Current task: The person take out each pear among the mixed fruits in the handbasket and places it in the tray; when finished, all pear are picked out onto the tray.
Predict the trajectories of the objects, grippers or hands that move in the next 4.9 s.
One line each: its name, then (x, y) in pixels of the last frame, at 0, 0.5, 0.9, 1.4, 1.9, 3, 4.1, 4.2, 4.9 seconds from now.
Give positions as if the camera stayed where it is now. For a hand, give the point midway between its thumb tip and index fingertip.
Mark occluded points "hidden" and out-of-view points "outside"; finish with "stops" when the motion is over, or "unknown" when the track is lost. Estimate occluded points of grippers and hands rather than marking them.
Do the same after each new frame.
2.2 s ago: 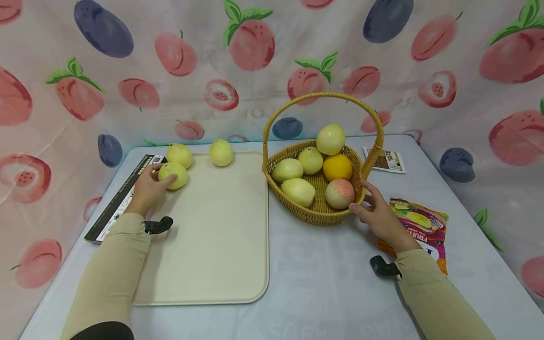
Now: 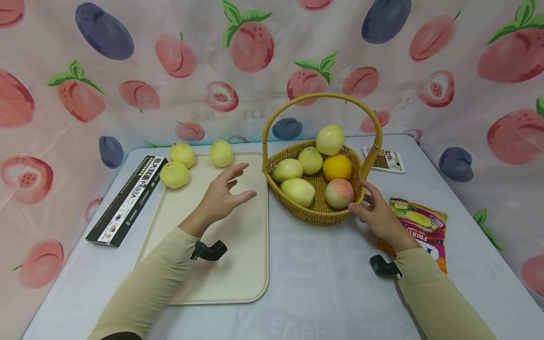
pale yellow pear: (298, 193) (298, 193) (298, 193) (300, 193) (308, 192) (311, 193) (312, 195) (313, 194) (307, 179)
left hand: (254, 178) (289, 178) (302, 173) (310, 172) (316, 179) (319, 189) (319, 189) (319, 189) (313, 174)

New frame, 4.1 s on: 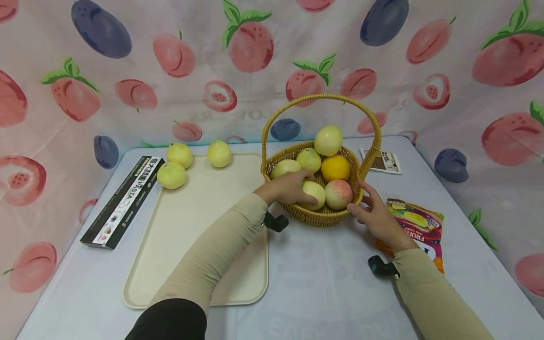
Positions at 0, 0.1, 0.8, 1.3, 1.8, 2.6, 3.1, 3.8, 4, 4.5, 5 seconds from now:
pale yellow pear: (311, 195) (311, 195) (306, 180) (290, 176) (257, 176) (223, 179) (217, 177) (220, 179) (225, 178) (220, 175) (216, 173)
left hand: (318, 189) (318, 190) (312, 175) (299, 168) (265, 169) (230, 170) (224, 168) (224, 170) (223, 173) (218, 171) (215, 169)

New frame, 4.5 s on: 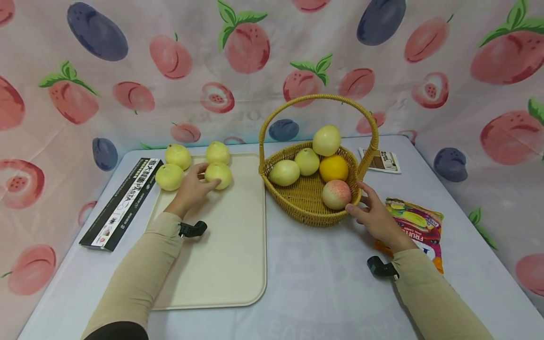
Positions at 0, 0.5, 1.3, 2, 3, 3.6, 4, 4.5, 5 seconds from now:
left hand: (216, 172) (213, 170) (212, 168) (227, 166) (284, 175) (298, 166) stops

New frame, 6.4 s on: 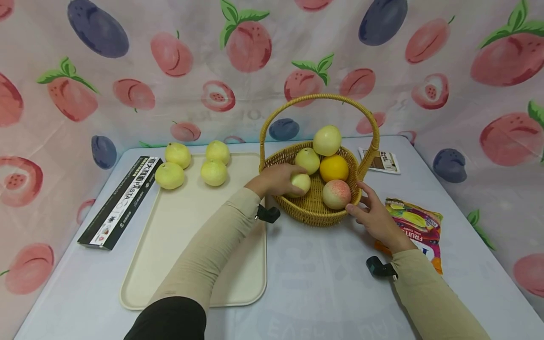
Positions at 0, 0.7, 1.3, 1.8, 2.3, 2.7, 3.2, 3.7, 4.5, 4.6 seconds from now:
pale yellow oval pear: (297, 184) (300, 180) (298, 175) (280, 176) (249, 179) (223, 182) (192, 185) (170, 195) (162, 200) (162, 200)
left hand: (308, 182) (306, 178) (303, 171) (285, 171) (253, 172) (227, 174) (195, 177) (173, 187) (164, 193) (164, 193)

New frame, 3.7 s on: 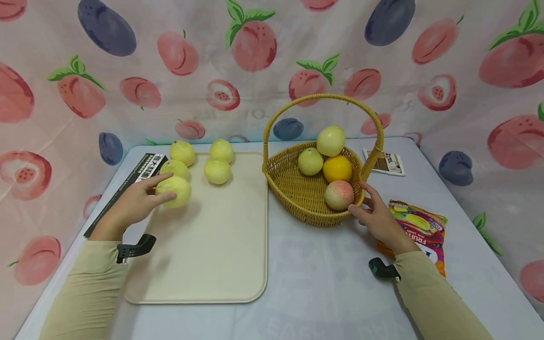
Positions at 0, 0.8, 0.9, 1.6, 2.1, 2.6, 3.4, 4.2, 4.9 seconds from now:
left hand: (177, 184) (169, 190) (169, 190) (168, 186) (167, 185) (167, 177) (216, 178) (292, 175) (330, 146)

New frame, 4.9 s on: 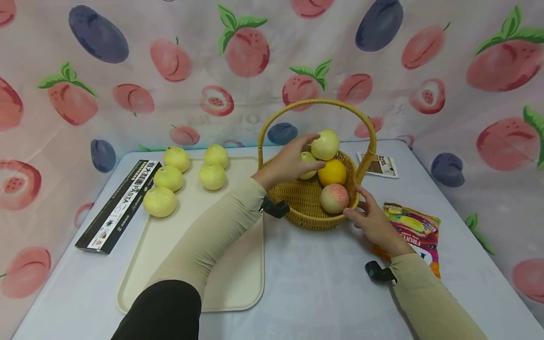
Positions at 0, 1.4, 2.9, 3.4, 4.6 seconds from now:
pale yellow round pear: (325, 145) (326, 144) (325, 145) (319, 152) (276, 179)
left hand: (324, 149) (327, 141) (327, 144) (323, 149) (280, 176)

